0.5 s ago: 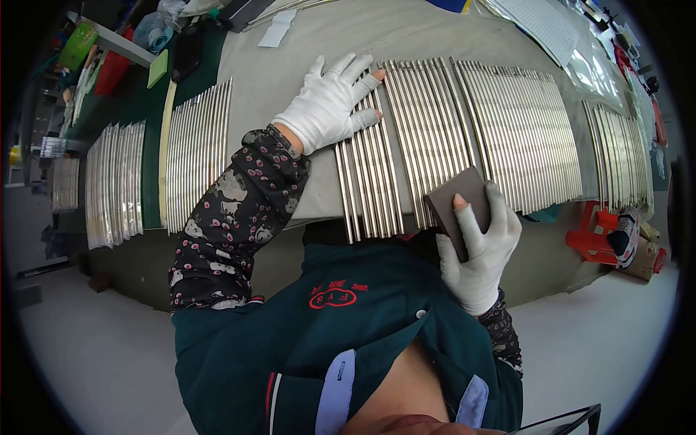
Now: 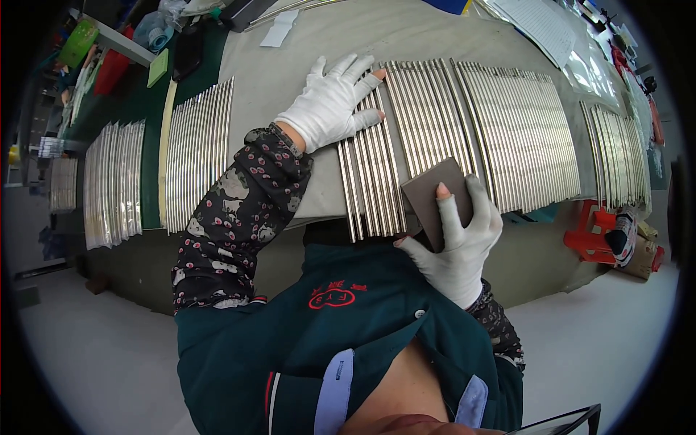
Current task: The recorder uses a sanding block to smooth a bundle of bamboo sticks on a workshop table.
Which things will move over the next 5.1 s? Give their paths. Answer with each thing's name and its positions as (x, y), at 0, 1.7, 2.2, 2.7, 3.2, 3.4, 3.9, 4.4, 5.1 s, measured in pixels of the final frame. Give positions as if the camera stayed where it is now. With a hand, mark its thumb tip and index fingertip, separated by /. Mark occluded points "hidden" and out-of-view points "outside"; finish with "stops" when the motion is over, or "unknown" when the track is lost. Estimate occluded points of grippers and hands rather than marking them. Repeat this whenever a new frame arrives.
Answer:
dark brown sanding block: (437, 200) (439, 172) (472, 172) (509, 202) (472, 200) (406, 203) (520, 173) (535, 196) (526, 173)
thin shiny stick: (393, 152) (368, 131) (373, 137) (383, 153) (383, 153) (383, 153) (383, 153) hidden hidden
left hand: (383, 117)/(379, 69) (354, 60)/(341, 55) (361, 62)/(347, 55) (391, 125)/(399, 83) (386, 124)/(397, 83) (396, 123)/(409, 83) (405, 131)/(419, 84) (411, 270)/(449, 224) unknown
right hand: (407, 243)/(441, 186) (415, 210)/(425, 168) (458, 197)/(475, 156) (491, 223)/(517, 186) (457, 227)/(477, 185) (403, 242)/(403, 197) (509, 189)/(526, 158) (524, 215)/(543, 183) (515, 196)/(533, 157)

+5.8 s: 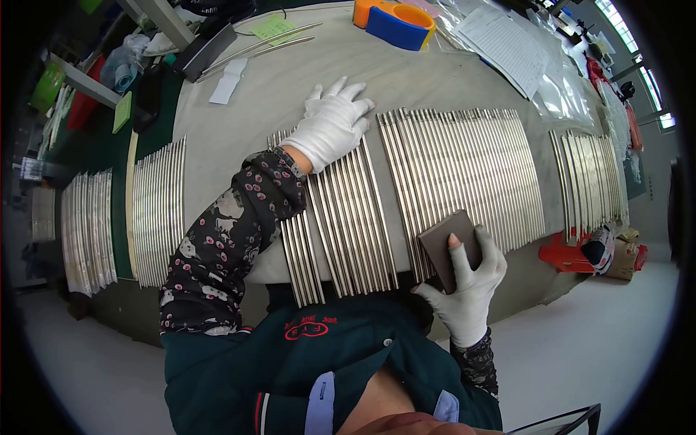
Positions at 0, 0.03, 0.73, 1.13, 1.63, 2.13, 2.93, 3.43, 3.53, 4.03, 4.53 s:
dark brown sanding block: (450, 248) (448, 248) (445, 246) (425, 181) (448, 148) (447, 151) (421, 178) (407, 190) (446, 180) (417, 154) (492, 196)
left hand: (365, 125)/(369, 104) (364, 125)/(369, 105) (381, 102)/(376, 98) (381, 104)/(376, 99) (380, 104)/(374, 98) (379, 108)/(372, 101) (376, 108)/(370, 104) (376, 106)/(367, 101) (375, 107)/(368, 101) (383, 111)/(375, 106) (373, 118)/(366, 109)
right hand: (421, 288)/(453, 236) (421, 288)/(450, 236) (418, 281)/(448, 238) (406, 215)/(434, 169) (435, 167)/(459, 134) (428, 171)/(451, 138) (407, 204)/(424, 167) (392, 223)/(404, 183) (424, 201)/(444, 166) (395, 191)/(404, 151) (482, 213)/(503, 183)

